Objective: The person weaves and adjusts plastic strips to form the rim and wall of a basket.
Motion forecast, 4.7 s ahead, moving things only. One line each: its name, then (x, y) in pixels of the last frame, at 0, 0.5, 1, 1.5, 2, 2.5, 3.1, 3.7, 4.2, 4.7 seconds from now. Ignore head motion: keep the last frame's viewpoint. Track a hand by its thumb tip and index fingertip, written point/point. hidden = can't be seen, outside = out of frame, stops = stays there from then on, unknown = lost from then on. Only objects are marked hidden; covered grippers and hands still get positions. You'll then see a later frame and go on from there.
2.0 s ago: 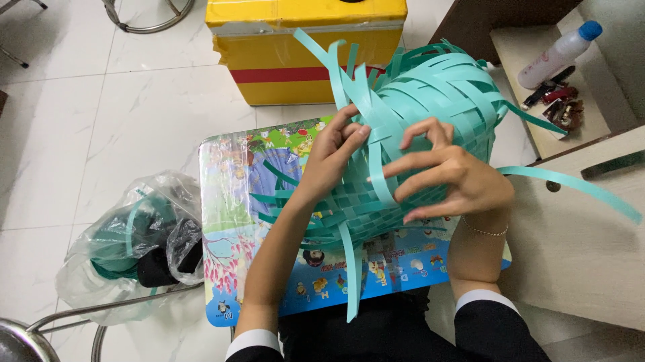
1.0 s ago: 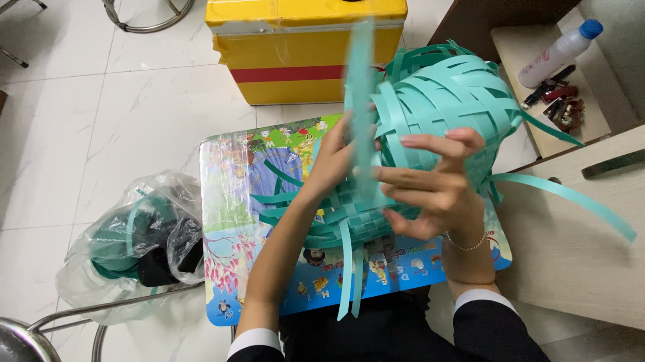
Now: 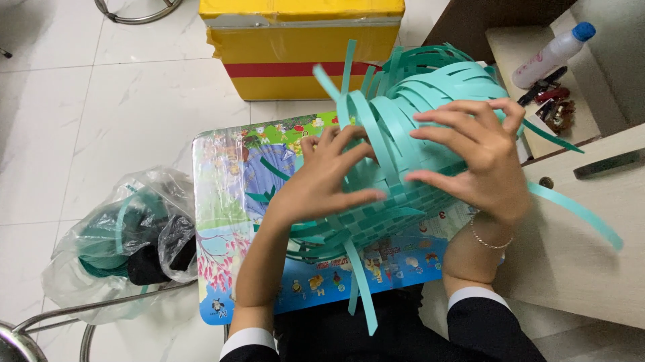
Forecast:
teal woven plastic-strip basket: (408, 149) (403, 150) (403, 148) (401, 147) (410, 147) (414, 145) (428, 125) (422, 123) stops
left hand: (386, 200)/(377, 167) (385, 193)/(361, 148) (374, 184)/(352, 130) (374, 186)/(350, 164) (376, 185)/(349, 165) (374, 186)/(348, 167) (270, 125)/(275, 125) (326, 106)/(324, 109) (314, 107)/(321, 108) (309, 107)/(288, 76)
right hand: (400, 181)/(412, 134) (416, 180)/(430, 130) (413, 165)/(435, 126) (436, 156)/(457, 103) (459, 147)/(483, 93) (454, 147)/(492, 102) (484, 123)/(541, 92) (476, 120)/(528, 92) stops

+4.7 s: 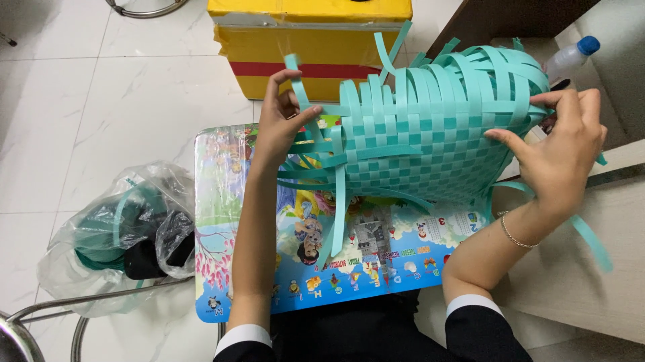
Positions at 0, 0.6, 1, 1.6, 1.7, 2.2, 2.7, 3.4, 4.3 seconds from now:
left hand: (320, 107)/(300, 75) (329, 105)/(309, 104) (314, 100)/(314, 88) (322, 96)/(319, 91) (314, 98)/(327, 86) (327, 106)/(333, 95) (333, 103)/(330, 104) (371, 143)/(356, 101) (369, 159)/(350, 128)
right hand: (486, 130)/(540, 104) (484, 132)/(538, 106) (486, 132)/(540, 104) (483, 131)/(536, 103) (485, 130)/(539, 102) (484, 132)/(534, 104) (479, 130)/(534, 106) (476, 131)/(528, 107) (468, 135)/(515, 106)

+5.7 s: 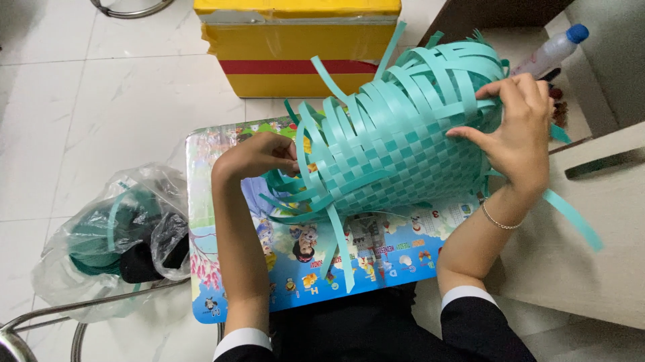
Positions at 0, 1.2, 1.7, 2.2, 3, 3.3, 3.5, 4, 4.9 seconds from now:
teal woven plastic-strip basket: (398, 136) (397, 157) (387, 166) (378, 169) (370, 172) (359, 184) (344, 182) stops
left hand: (300, 168)/(297, 169) (289, 223)/(294, 227) (280, 248)/(281, 251) (284, 270)/(283, 259) (305, 238)/(330, 218) (261, 209)/(273, 191) (246, 217)/(240, 198) (220, 288)/(206, 246) (291, 252)/(287, 231)
right hand: (446, 131)/(482, 96) (469, 204)/(455, 207) (471, 162)/(482, 135) (535, 225)/(527, 185) (454, 219)/(437, 168) (388, 302)/(375, 262) (418, 255)/(420, 213) (380, 210)/(388, 171) (391, 196)/(403, 162)

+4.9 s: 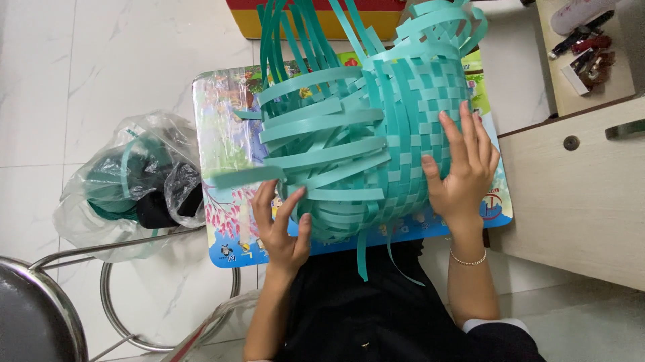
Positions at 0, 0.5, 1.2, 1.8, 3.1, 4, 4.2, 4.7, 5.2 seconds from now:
left hand: (305, 213)/(301, 190) (335, 190)/(340, 171) (334, 194)/(337, 185) (339, 187)/(345, 180) (342, 196)/(353, 186) (345, 184)/(355, 183) (330, 191)/(342, 188) (346, 190)/(355, 190) (345, 191)/(354, 188)

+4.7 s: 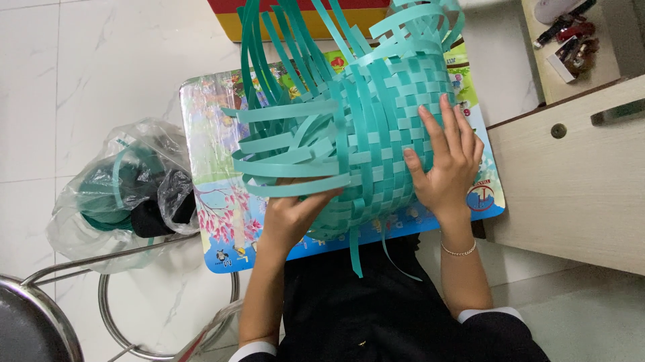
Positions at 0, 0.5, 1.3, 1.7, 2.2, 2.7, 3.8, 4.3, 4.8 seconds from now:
teal woven plastic-strip basket: (358, 137) (361, 137) (364, 136) (363, 137) (365, 138) (365, 137) (361, 118) (362, 101) (368, 95)
left hand: (331, 190)/(340, 189) (330, 191)/(339, 188) (330, 194)/(343, 191) (331, 194)/(346, 191) (338, 181)/(356, 179) (331, 188)/(346, 179) (307, 224)/(311, 220) outside outside
right hand: (404, 150)/(419, 110) (405, 162)/(423, 118) (382, 182)/(401, 134) (387, 182)/(394, 145) (395, 168)/(389, 149) (374, 185)/(383, 151) (406, 110)/(414, 76) (425, 76)/(432, 53) (436, 67)/(445, 45)

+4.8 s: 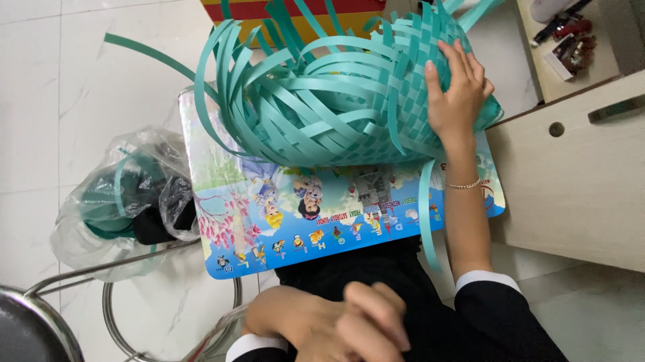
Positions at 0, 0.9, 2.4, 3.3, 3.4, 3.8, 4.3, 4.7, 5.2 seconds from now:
teal woven plastic-strip basket: (363, 96) (359, 90) (349, 127) (348, 130) (347, 133) (354, 135) (347, 140) (347, 139) (348, 127)
left hand: outside (257, 332)/(271, 354) (330, 230)/(328, 222) (309, 246)/(311, 237) (305, 258)/(307, 246) (317, 217)/(316, 195) (289, 222)/(216, 158) (225, 296)/(175, 219) (54, 342)/(37, 260)
right hand: (429, 66)/(438, 45) (451, 58)/(457, 40) (325, 199)/(294, 171) (346, 200)/(338, 175) (341, 204)/(335, 183) (342, 237)/(354, 225) (321, 242)/(334, 216) (308, 231)/(319, 192) (316, 208)/(333, 161)

